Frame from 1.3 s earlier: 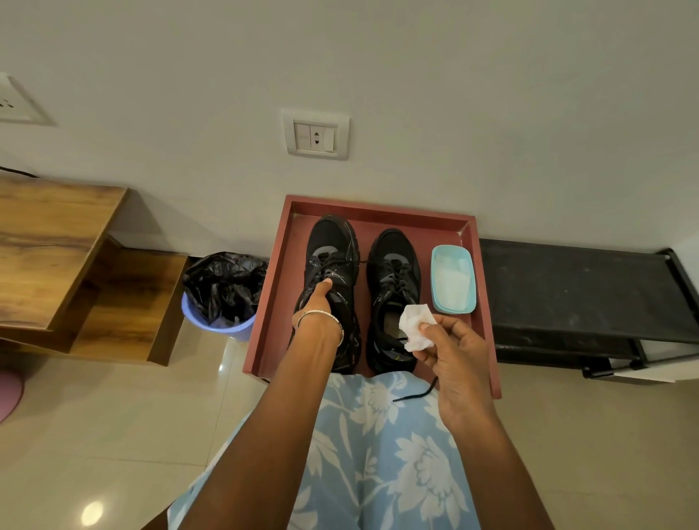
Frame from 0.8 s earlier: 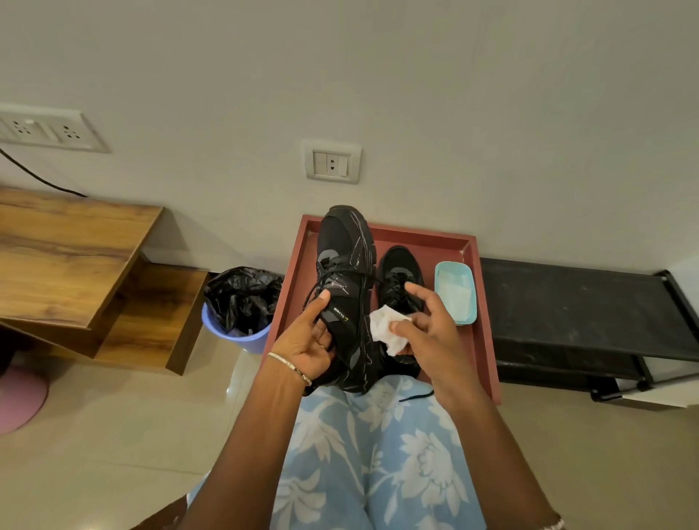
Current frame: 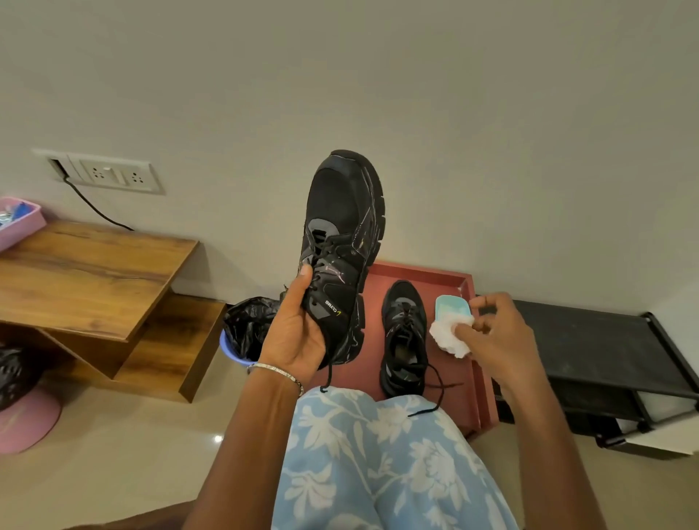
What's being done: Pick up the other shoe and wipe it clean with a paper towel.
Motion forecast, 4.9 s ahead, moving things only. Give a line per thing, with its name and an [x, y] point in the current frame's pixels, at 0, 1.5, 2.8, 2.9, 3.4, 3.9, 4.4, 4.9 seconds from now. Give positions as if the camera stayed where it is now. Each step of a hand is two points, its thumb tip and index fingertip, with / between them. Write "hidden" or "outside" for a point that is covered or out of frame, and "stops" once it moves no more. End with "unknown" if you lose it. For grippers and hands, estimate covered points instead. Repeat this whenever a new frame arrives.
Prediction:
black sneaker: [340, 254] [378, 292] [386, 306] [386, 305] [379, 301] [378, 302] [376, 301] [359, 294]
white paper towel: [450, 334] [364, 326] [395, 299] [395, 299] [370, 323] [365, 333] [356, 327] [346, 334]
left hand: [317, 273]/[338, 270] [352, 306]/[387, 306] [381, 309]/[410, 307] [381, 311]/[411, 308] [362, 298]/[396, 310] [357, 297]/[396, 303] [348, 296]/[388, 289] [340, 293]/[382, 297]
right hand: [455, 328]/[467, 308] [377, 342]/[371, 327] [403, 323]/[402, 305] [413, 323]/[410, 307] [384, 350]/[380, 331] [378, 361]/[368, 335] [363, 353]/[359, 334] [359, 343]/[354, 317]

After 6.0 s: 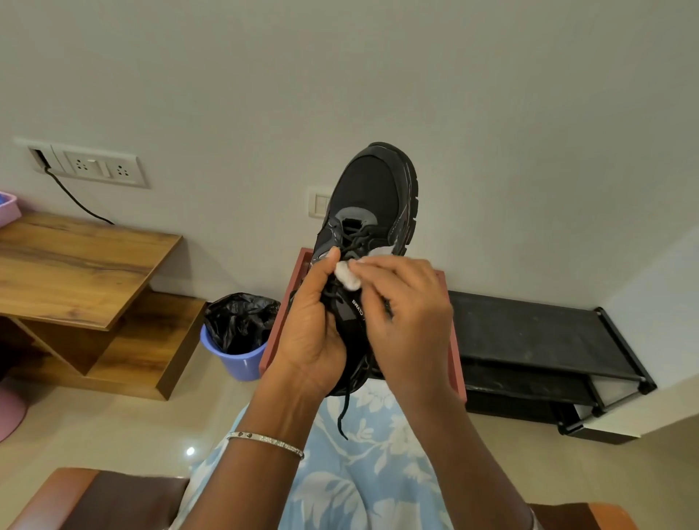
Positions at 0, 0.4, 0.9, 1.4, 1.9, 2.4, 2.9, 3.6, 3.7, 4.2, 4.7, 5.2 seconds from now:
black sneaker: [354, 260] [355, 262] [355, 275] [341, 274] [330, 277] [333, 273] [335, 276] [314, 260] [308, 266] [285, 257] [284, 255] [280, 255]
white paper towel: [349, 273] [345, 278] [373, 247] [356, 297] [356, 298] [354, 252] [358, 267] [344, 322] [349, 359] [356, 339] [302, 318] [325, 316]
left hand: [338, 254]/[373, 259] [338, 254]/[373, 261] [347, 260]/[376, 261] [331, 263]/[358, 259] [313, 256]/[339, 248] [310, 252]/[339, 248] [318, 254]/[344, 245] [292, 241]/[317, 231] [288, 245]/[311, 233] [256, 242]/[290, 229] [253, 237]/[302, 236] [248, 243]/[291, 228]
right hand: [378, 272]/[370, 257] [367, 271]/[360, 260] [395, 249]/[393, 236] [375, 298]/[373, 286] [362, 317]/[361, 299] [360, 277]/[360, 265] [366, 276]/[365, 265] [362, 328]/[349, 321] [364, 352]/[350, 348] [365, 339]/[362, 334] [324, 315]/[312, 306] [343, 315]/[335, 308]

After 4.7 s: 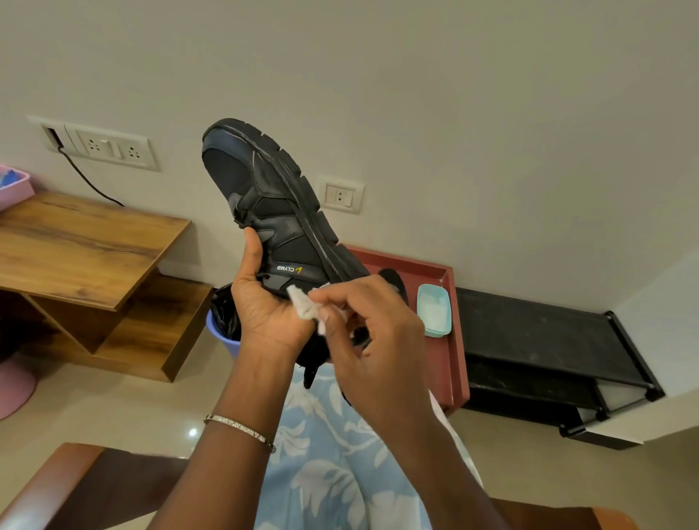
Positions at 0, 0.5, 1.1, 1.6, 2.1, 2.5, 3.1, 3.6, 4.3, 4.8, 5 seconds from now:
black sneaker: [293, 243] [288, 243] [299, 252] [331, 251] [348, 263] [347, 263] [356, 276] [345, 281] [372, 277] [325, 274] [309, 271]
white paper towel: [308, 307] [332, 306] [351, 298] [362, 260] [376, 253] [379, 334] [381, 339] [376, 332] [336, 315] [364, 328] [346, 337]
left hand: [262, 223]/[311, 224] [257, 228]/[301, 215] [272, 241]/[312, 230] [308, 237]/[346, 234] [337, 255]/[365, 240] [341, 261]/[359, 241] [349, 264]/[368, 254] [333, 264]/[355, 249] [346, 268]/[371, 276] [295, 258]/[333, 248] [273, 253]/[310, 242]
right hand: [331, 306]/[319, 296] [350, 306]/[342, 299] [363, 304]/[355, 298] [372, 272]/[371, 268] [382, 259]/[383, 249] [383, 329]/[382, 325] [385, 337]/[382, 331] [384, 333]/[377, 331] [342, 307]/[334, 305] [380, 326]/[374, 321] [366, 340]/[360, 335]

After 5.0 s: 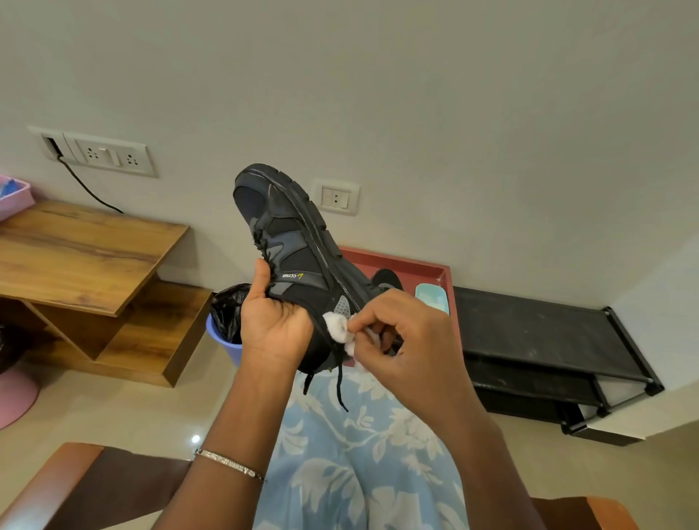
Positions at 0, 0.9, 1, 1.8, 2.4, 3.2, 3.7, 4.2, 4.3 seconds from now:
black sneaker: [305, 268] [360, 285] [348, 280] [353, 274] [356, 277] [356, 285] [364, 300] stops
white paper towel: [341, 330] [386, 269] [379, 276] [382, 249] [379, 251] [390, 276] [406, 242] [412, 218] [403, 241]
left hand: [269, 251]/[305, 239] [339, 259]/[364, 250] [338, 258]/[364, 251] [372, 271]/[379, 269] [366, 256]/[380, 262] [350, 267]/[365, 274] [353, 275]/[371, 277] [359, 277]/[381, 279] [352, 271]/[375, 273]
right hand: [361, 333]/[355, 328] [392, 264]/[389, 254] [387, 282]/[381, 262] [399, 253]/[397, 242] [389, 260]/[391, 249] [396, 285]/[398, 276] [416, 261]/[417, 242] [427, 226]/[428, 207] [412, 258]/[413, 245]

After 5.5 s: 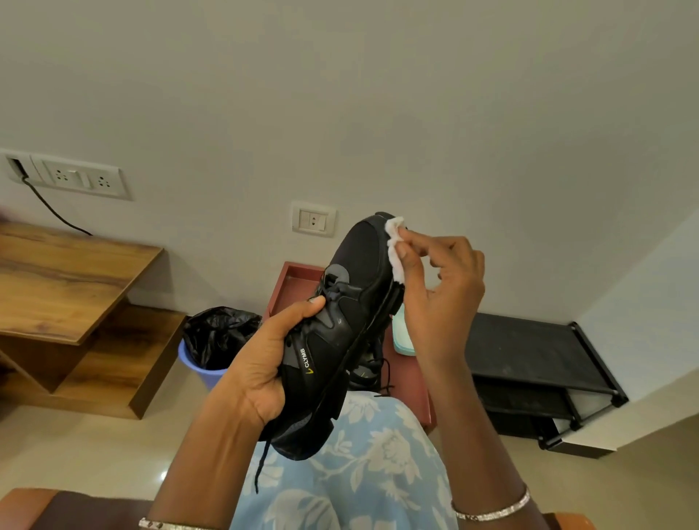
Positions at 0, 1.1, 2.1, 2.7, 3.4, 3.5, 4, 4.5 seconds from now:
black sneaker: [334, 328] [341, 328] [334, 323] [322, 321] [326, 321] [325, 325] [310, 321] [305, 318]
white paper towel: [395, 243] [407, 261] [368, 303] [384, 295] [388, 292] [406, 265] [360, 288] [370, 278]
left hand: [327, 308]/[341, 315] [341, 313]/[350, 320] [338, 309]/[347, 317] [331, 306]/[339, 312] [331, 309]/[343, 317] [335, 311]/[344, 316] [330, 298]/[337, 308] [333, 316]/[331, 315]
right hand: [401, 250]/[407, 236] [414, 267]/[415, 257] [376, 321]/[379, 306] [390, 302]/[393, 291] [395, 294]/[396, 285] [414, 273]/[410, 260] [379, 292]/[373, 279] [381, 290]/[377, 274]

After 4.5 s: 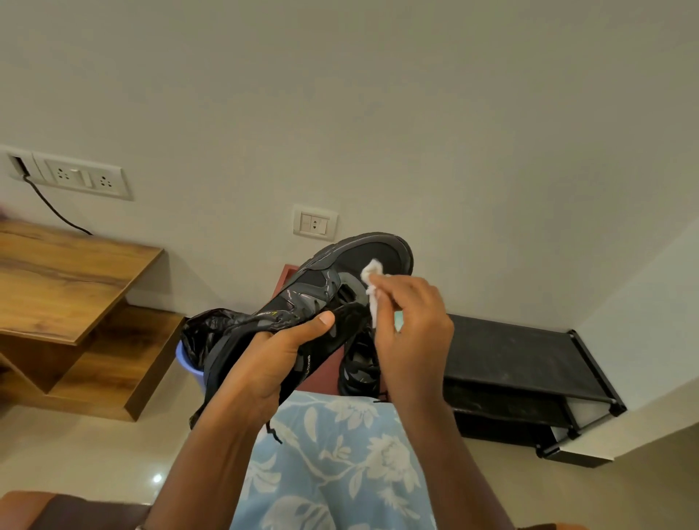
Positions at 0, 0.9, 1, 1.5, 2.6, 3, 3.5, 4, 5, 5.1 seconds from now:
black sneaker: [306, 320] [304, 320] [300, 317] [302, 319] [337, 319] [321, 327] [313, 320] [299, 320] [299, 320] [304, 323]
white paper towel: [372, 281] [354, 272] [358, 269] [352, 273] [383, 271] [397, 242] [406, 269] [375, 267] [419, 279] [423, 282]
left hand: [335, 319]/[332, 318] [342, 316]/[342, 321] [340, 316]/[339, 324] [339, 321]/[338, 321] [322, 315]/[339, 312] [328, 327]/[342, 330] [325, 306]/[332, 315] [345, 333]/[328, 342] [347, 339]/[337, 320] [349, 338]/[340, 322]
right hand: [383, 293]/[379, 277] [369, 294]/[357, 272] [378, 291]/[364, 268] [372, 295]/[355, 271] [385, 328]/[390, 282] [427, 283]/[420, 242] [410, 297]/[416, 266] [371, 304]/[368, 270] [438, 317]/[434, 287] [439, 315]/[434, 286]

